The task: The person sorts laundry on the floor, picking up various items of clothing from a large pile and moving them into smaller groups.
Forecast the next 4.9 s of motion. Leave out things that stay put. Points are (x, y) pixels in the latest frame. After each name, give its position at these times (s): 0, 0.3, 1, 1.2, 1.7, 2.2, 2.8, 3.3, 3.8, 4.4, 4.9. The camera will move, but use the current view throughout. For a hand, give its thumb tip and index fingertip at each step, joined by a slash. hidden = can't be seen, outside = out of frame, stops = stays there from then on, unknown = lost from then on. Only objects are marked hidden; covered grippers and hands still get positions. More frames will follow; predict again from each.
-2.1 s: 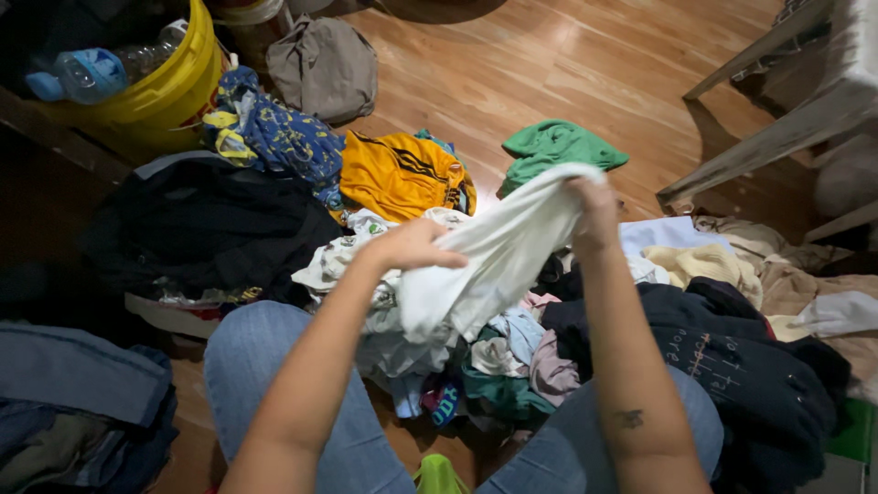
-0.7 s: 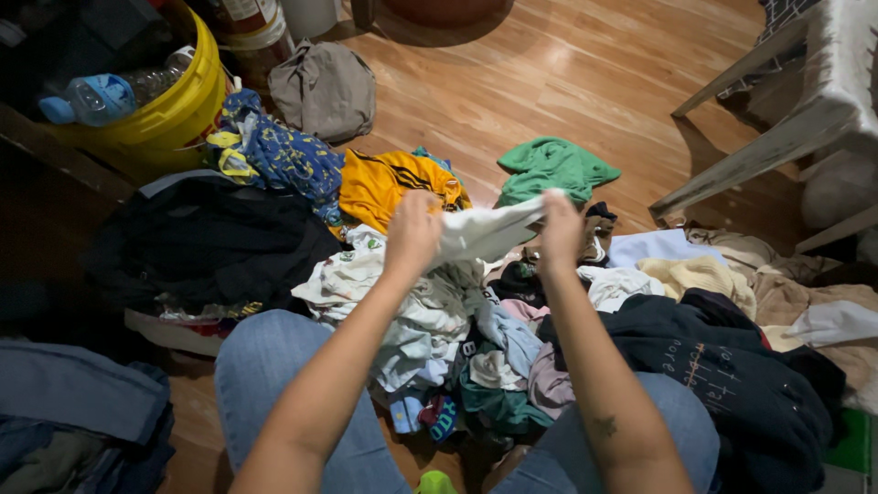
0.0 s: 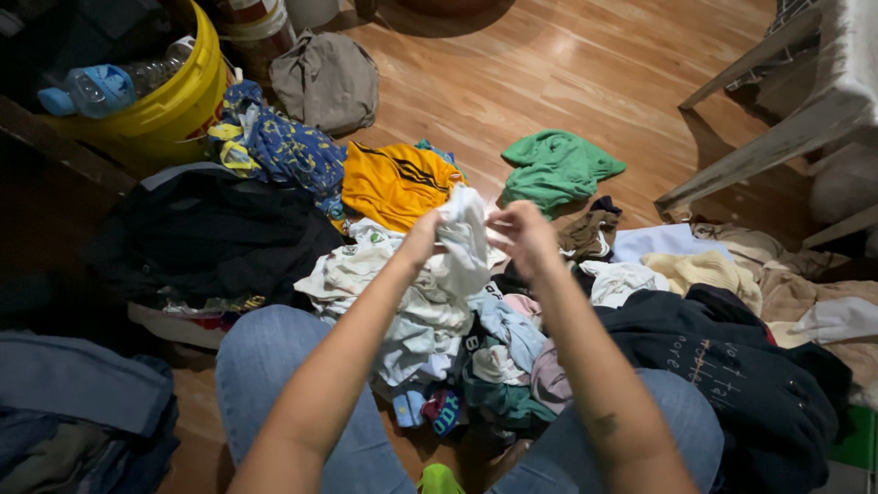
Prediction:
white garment: (462, 244) (478, 241) (483, 253) (483, 234) (426, 227) (385, 300) (342, 294) stops
cream printed garment: (435, 231) (435, 231) (435, 231) (435, 231) (439, 234) (441, 237) (456, 247) (398, 285) (423, 297) stops
small brown garment: (587, 233) (587, 233) (587, 233) (587, 233) (587, 233) (587, 233) (587, 233) (587, 233) (587, 233) (590, 219) (530, 190)
left hand: (441, 216)/(463, 221) (464, 234)/(481, 238) (487, 230)/(494, 224) (491, 238)/(491, 216) (361, 174)/(388, 195) (386, 245)/(386, 229) (438, 237)/(446, 216) (366, 235)/(353, 222) (462, 249)/(458, 245) (489, 263)/(485, 255) (496, 236)/(490, 221)
right hand: (513, 209)/(507, 213) (486, 222)/(479, 229) (490, 208)/(479, 210) (531, 179)/(509, 174) (497, 228)/(503, 200) (463, 257)/(463, 244) (464, 212)/(461, 211) (478, 263)/(476, 256) (512, 279)/(508, 274) (559, 257)/(553, 248) (574, 183)/(574, 159)

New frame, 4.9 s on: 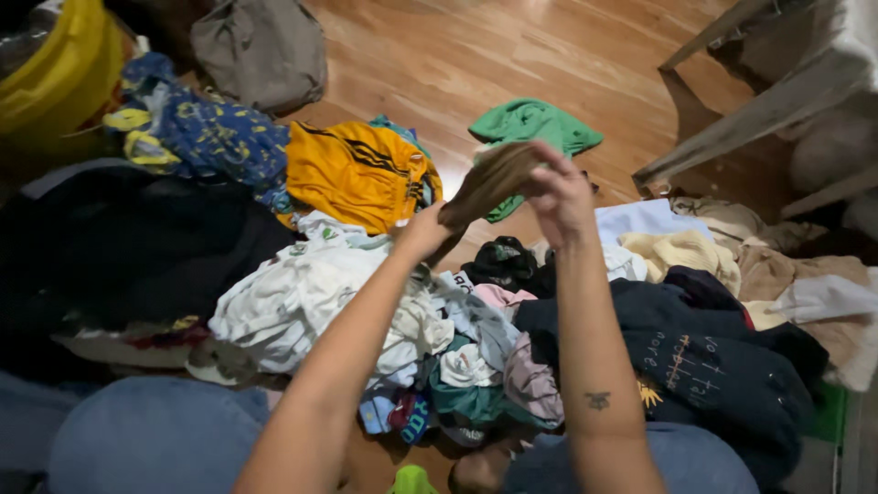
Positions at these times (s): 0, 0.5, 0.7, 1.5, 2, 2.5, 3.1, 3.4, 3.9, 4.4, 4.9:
small brown garment: (486, 187) (330, 136) (191, 81) (334, 122) stops
green shirt: (538, 130) (538, 130) (538, 130) (530, 163) (492, 210) (509, 275) (509, 249) (509, 248) (514, 241) (503, 252) (517, 254)
left hand: (458, 230)/(452, 212) (295, 126)/(299, 127) (213, 118)/(176, 93) (421, 219)/(416, 200) (467, 242)/(472, 207) (482, 216)/(473, 215) (502, 196)/(503, 203) (530, 219)/(537, 199) (531, 166)/(538, 171) (494, 159)/(488, 159) (537, 192)/(550, 203)
right hand: (539, 173)/(538, 144) (480, 125)/(484, 95) (438, 130)/(434, 114) (484, 226)/(486, 217) (531, 222)/(534, 222) (631, 207)/(634, 202) (537, 227)/(560, 197) (542, 212)/(539, 208) (530, 228)/(535, 221) (539, 247)/(539, 241) (588, 224)/(567, 215)

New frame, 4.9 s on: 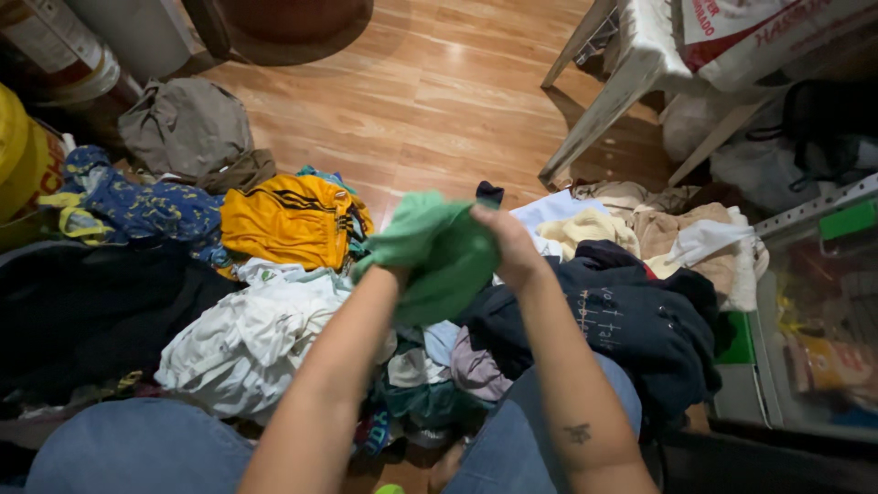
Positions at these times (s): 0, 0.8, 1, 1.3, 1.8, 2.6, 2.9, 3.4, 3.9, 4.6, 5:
green shirt: (434, 255) (445, 257) (466, 246) (511, 208) (720, 271) (625, 309) stops
pile of white clothes: (261, 340) (261, 340) (261, 340) (261, 340) (261, 340) (261, 340) (261, 340) (261, 372) (270, 382) (261, 383) (245, 314)
left hand: (442, 198)/(457, 206) (458, 261)/(465, 268) (472, 244)/(476, 251) (445, 136)/(447, 130) (598, 206)/(604, 193) (461, 274)/(459, 274) (353, 268)/(353, 262) (234, 427)/(234, 444) (255, 444)/(284, 425) (241, 442)/(279, 415) (213, 368)/(257, 343)
right hand: (470, 211)/(456, 208) (482, 194)/(460, 192) (515, 186)/(492, 182) (575, 208)/(566, 200) (844, 314)/(847, 307) (735, 298)/(750, 307) (500, 234)/(501, 228) (323, 294)/(341, 296) (313, 330)/(328, 335) (318, 337)/(316, 342) (324, 279)/(323, 277)

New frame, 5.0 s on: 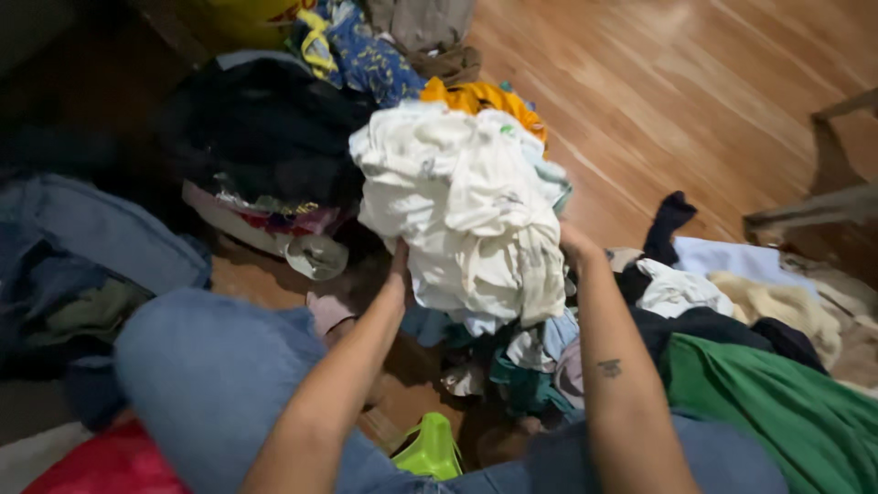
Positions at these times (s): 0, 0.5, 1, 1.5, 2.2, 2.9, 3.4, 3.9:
pile of white clothes: (466, 209) (655, 140) (673, 162) (557, 156) (496, 188) (491, 188) (495, 191) (497, 194)
maroon underwear with teal waistband: (467, 371) (467, 371) (467, 371) (467, 371) (467, 371) (467, 371) (544, 269) (589, 308)
left hand: (403, 229)/(436, 231) (513, 106)/(547, 123) (547, 125)/(585, 141) (483, 151)/(507, 165) (450, 227)/(428, 228) (508, 222)/(516, 213) (505, 240)/(516, 220) (512, 255)/(525, 229)
right hand: (530, 219)/(523, 215) (690, 135)/(662, 132) (717, 176)/(683, 176) (616, 194)/(600, 196) (525, 209)/(528, 209) (533, 265)/(545, 271) (585, 251)/(582, 253) (589, 282)/(585, 285)

